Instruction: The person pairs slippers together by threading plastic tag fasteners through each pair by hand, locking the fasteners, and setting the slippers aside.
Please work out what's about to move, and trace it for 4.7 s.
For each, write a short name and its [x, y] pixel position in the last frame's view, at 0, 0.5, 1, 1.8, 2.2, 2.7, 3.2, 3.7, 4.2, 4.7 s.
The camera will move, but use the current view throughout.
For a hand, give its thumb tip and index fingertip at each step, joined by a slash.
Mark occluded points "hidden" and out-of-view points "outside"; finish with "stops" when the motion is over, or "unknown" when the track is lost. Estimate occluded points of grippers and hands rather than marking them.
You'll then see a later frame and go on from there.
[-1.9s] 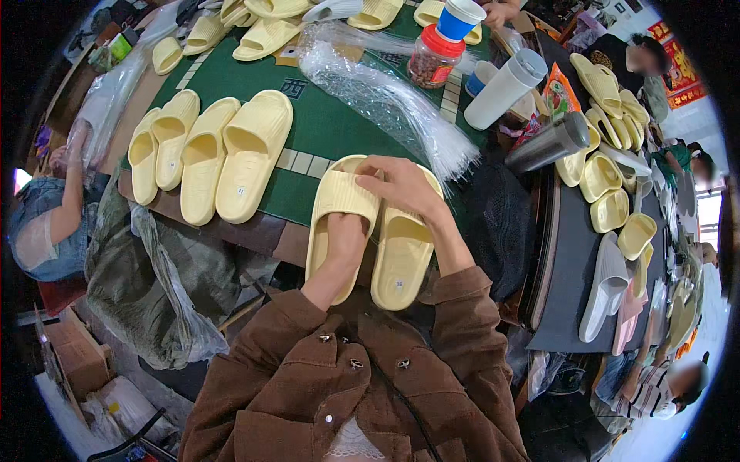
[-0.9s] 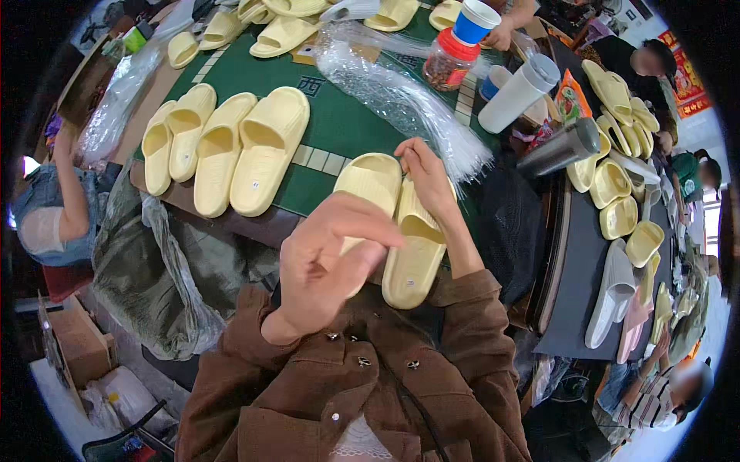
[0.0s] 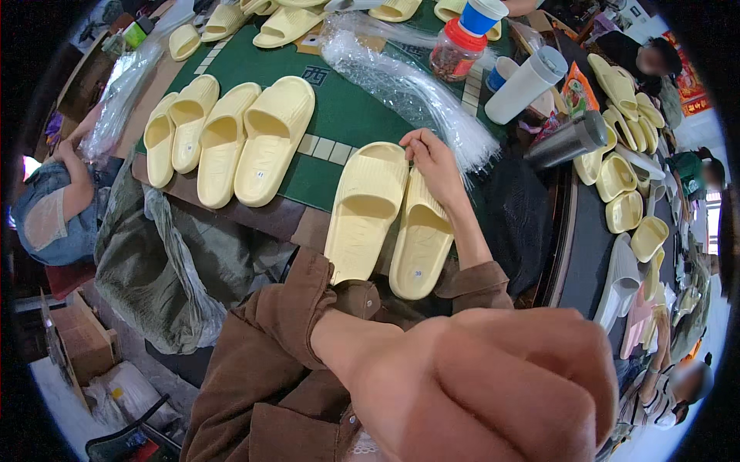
yellow slipper: [365, 211] [365, 211] [365, 211] [365, 211] [365, 211] [365, 211] [365, 211] [365, 211] [365, 211] [415, 202]
grey slipper: [634, 282] [634, 282] [634, 282] [634, 282] [634, 282] [634, 282] [634, 282] [634, 282] [634, 282] [624, 298]
clear plastic tag fastener: [404, 146] [404, 145] [422, 131] [418, 137] [413, 135] [409, 136] [409, 135] [421, 134] hidden hidden
left hand: outside/[539, 456] [485, 399]/[517, 385] [422, 147]/[425, 132] [412, 138]/[411, 139] [408, 137]/[408, 138] [406, 136]/[404, 138] [410, 141]/[410, 142] [413, 146]/[413, 135] [403, 150]/[412, 135] [394, 260]/[406, 230]
right hand: [415, 143]/[405, 145] [416, 143]/[404, 143] [432, 134]/[423, 127] [428, 136]/[426, 123] [421, 139]/[416, 132] [417, 141]/[413, 135] [416, 142]/[409, 131] [446, 136]/[434, 130] [619, 320]/[622, 314] [619, 293]/[626, 284]

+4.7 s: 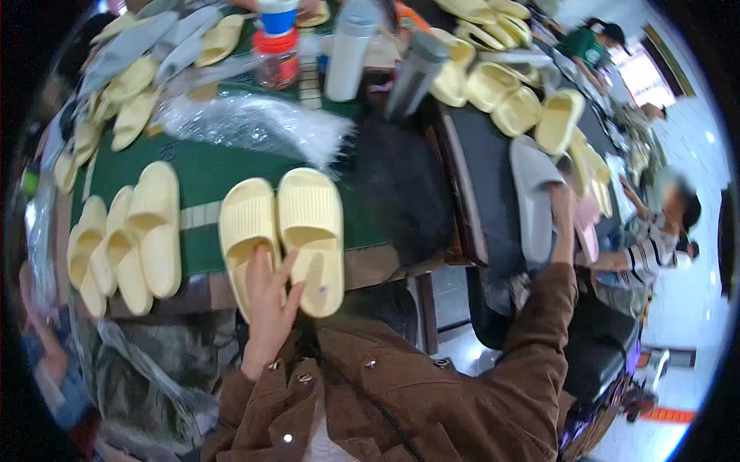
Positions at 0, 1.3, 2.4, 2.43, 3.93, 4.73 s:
yellow slipper: [250, 240] [85, 241] [31, 316] stops
yellow slipper: [311, 239] [112, 219] [36, 307] stops
grey slipper: [555, 196] [508, 191] [251, 247] [252, 247] [243, 261] [243, 261]
grey slipper: [534, 196] [487, 245] [305, 204] [306, 204] [306, 233] [306, 233]
left hand: [302, 283]/[296, 250] [102, 234]/[96, 224] [292, 198]/[277, 169] [292, 197]/[279, 169] [286, 230]/[287, 206] [302, 305]/[305, 293]
right hand: [557, 189]/[561, 177] [511, 237]/[524, 206] [343, 241]/[338, 232] [343, 243]/[337, 233] [370, 217]/[366, 218] [392, 220]/[385, 230]

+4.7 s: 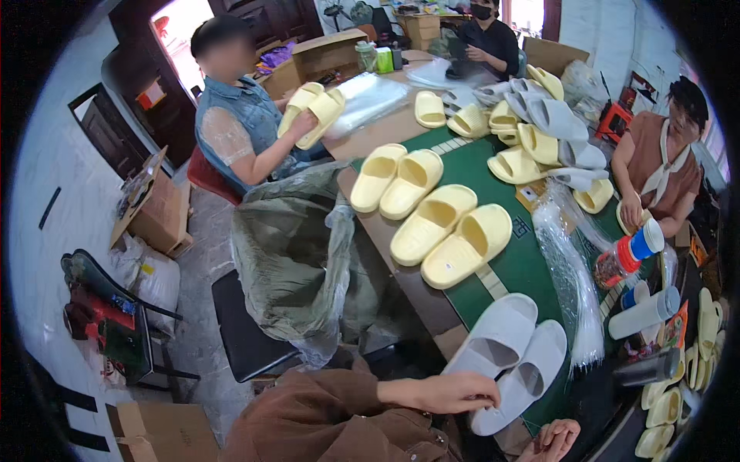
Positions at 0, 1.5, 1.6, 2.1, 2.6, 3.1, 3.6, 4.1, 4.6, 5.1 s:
clear plastic tag fastener: hidden hidden hidden hidden hidden [565, 325] [543, 307] [552, 313] [552, 319] [547, 322]
left hand: [488, 409]/[495, 405] [495, 388]/[497, 343] [501, 389]/[501, 345] [504, 397]/[504, 358] [508, 368]/[495, 352] [505, 374]/[493, 357] [510, 378]/[503, 362] [511, 384]/[504, 365] [540, 324]/[548, 316] [541, 323]/[541, 320]
right hand: [571, 428]/[560, 428] [514, 365]/[515, 365] [516, 365]/[515, 366] [518, 370]/[518, 371] [518, 357]/[515, 361] [567, 346]/[572, 338] [547, 311]/[544, 305] [559, 309]/[555, 309] [548, 325]/[546, 322] [548, 327]/[547, 323]

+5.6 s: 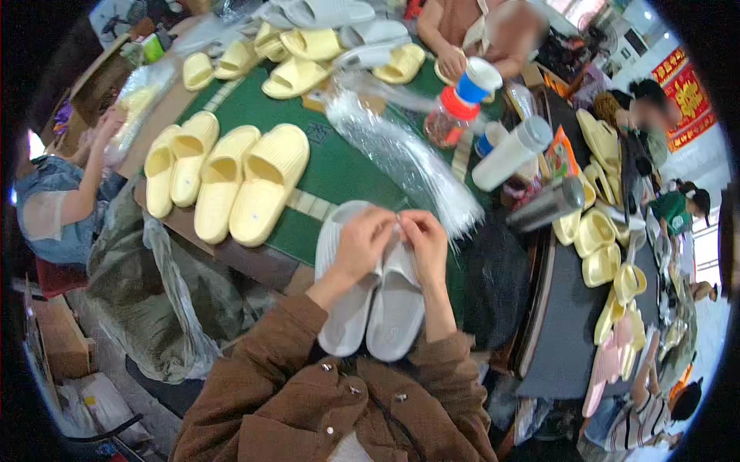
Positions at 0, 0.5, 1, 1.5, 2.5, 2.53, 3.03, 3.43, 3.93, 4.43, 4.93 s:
grey slipper: [346, 277] [346, 277] [346, 277] [346, 277] [346, 277] [346, 277] [351, 273] [332, 265] [343, 270] [323, 231] [221, 180]
grey slipper: [398, 289] [398, 289] [398, 289] [398, 289] [398, 289] [398, 289] [398, 289] [396, 282] [404, 280] [380, 247] [268, 181]
pink slipper: [604, 372] [604, 372] [604, 372] [604, 372] [604, 372] [604, 372] [599, 369] [599, 350] [609, 359] [614, 351] [515, 319]
pink slipper: [621, 341] [621, 341] [621, 341] [621, 341] [621, 341] [621, 341] [621, 341] [618, 330] [624, 339] [589, 321] [526, 289]
left hand: [390, 226]/[391, 219] [392, 226]/[394, 220] [389, 226]/[392, 219] [385, 223]/[389, 200] [372, 216]/[378, 194] [372, 215]/[378, 194] [339, 294]/[350, 268] [367, 306]/[373, 272] [385, 305]/[384, 285] [361, 257]/[364, 241] [245, 184]/[248, 169]
right hand: [403, 219]/[401, 218] [410, 219]/[410, 217] [412, 221]/[407, 217] [442, 214]/[432, 211] [585, 375]/[588, 361] [588, 377]/[590, 363] [604, 374]/[612, 381] [603, 371]/[605, 364] [619, 304]/[627, 292] [611, 248]/[620, 221] [573, 263]/[595, 219]

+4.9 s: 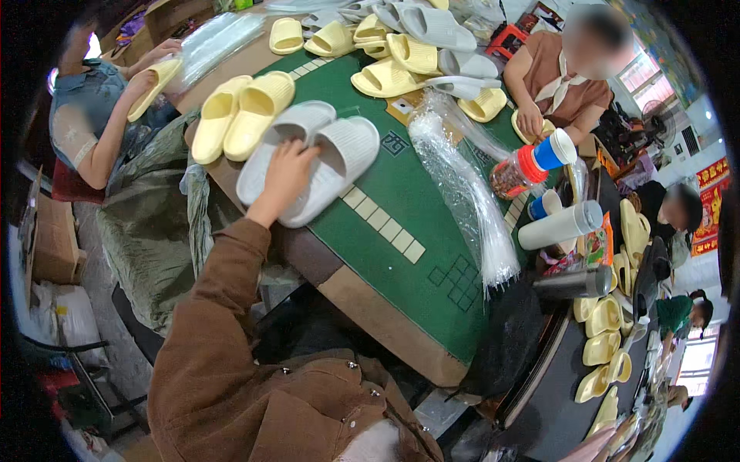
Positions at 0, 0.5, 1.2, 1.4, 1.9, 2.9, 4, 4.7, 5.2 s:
pink slipper: [520, 370] [412, 287] [395, 286] [393, 298] [391, 298] [396, 291] [401, 292] [394, 295] [397, 289]
pink slipper: [534, 345] [462, 275] [442, 292] [438, 313] stops
clear plastic tag fastener: hidden hidden [530, 342] [586, 423] hidden hidden [545, 398] hidden hidden
left hand: [306, 163]/[314, 149] [345, 279]/[357, 257] [433, 278]/[451, 257] [427, 296]/[448, 282] [427, 301]/[448, 286] [443, 301]/[456, 273] [401, 342]/[418, 337] [364, 341]/[369, 333] [399, 331]/[400, 297]
right hand: [592, 337]/[619, 305] [447, 298]/[453, 283] outside [585, 429]/[604, 409] [489, 292]/[485, 281] [500, 307]/[490, 292] [537, 404]/[525, 390] [468, 370]/[477, 357] [433, 341]/[436, 326]

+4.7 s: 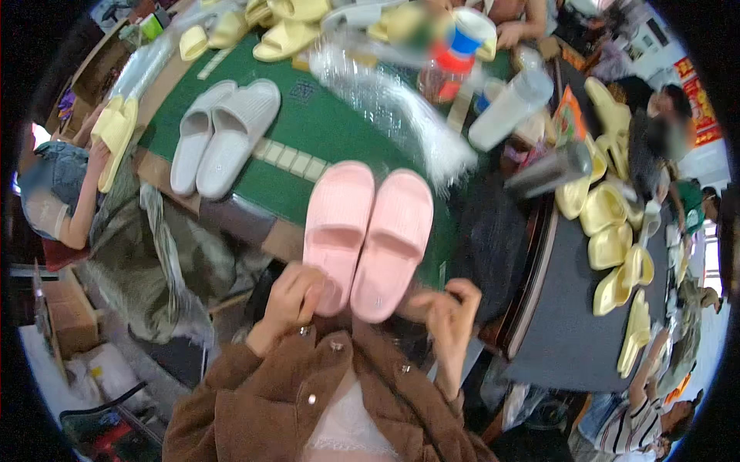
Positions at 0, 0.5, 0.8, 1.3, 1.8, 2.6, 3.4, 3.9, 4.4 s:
pink slipper: [335, 234] [338, 228] [344, 225] [337, 229] [344, 222] [351, 235] [345, 233] stops
pink slipper: [392, 244] [394, 240] [406, 233] [395, 242] [402, 233] [392, 247] stops
clear plastic tag fastener: hidden hidden hidden hidden hidden [392, 179] [401, 166] [387, 170] [401, 169]
left hand: [318, 289]/[320, 280] [354, 271]/[343, 236] [381, 258]/[357, 236] [376, 263]/[358, 251] [384, 237]/[362, 235] [392, 246]/[381, 245] [386, 258]/[371, 251] [375, 188]/[385, 171] [391, 172]/[394, 172]
right hand: [440, 299]/[446, 283] [396, 274]/[395, 257] [390, 244]/[393, 243] [374, 239]/[376, 244] [382, 235]/[380, 239] [396, 177]/[401, 175] [410, 156]/[407, 162] [399, 172]/[395, 176] [411, 172]/[409, 161]

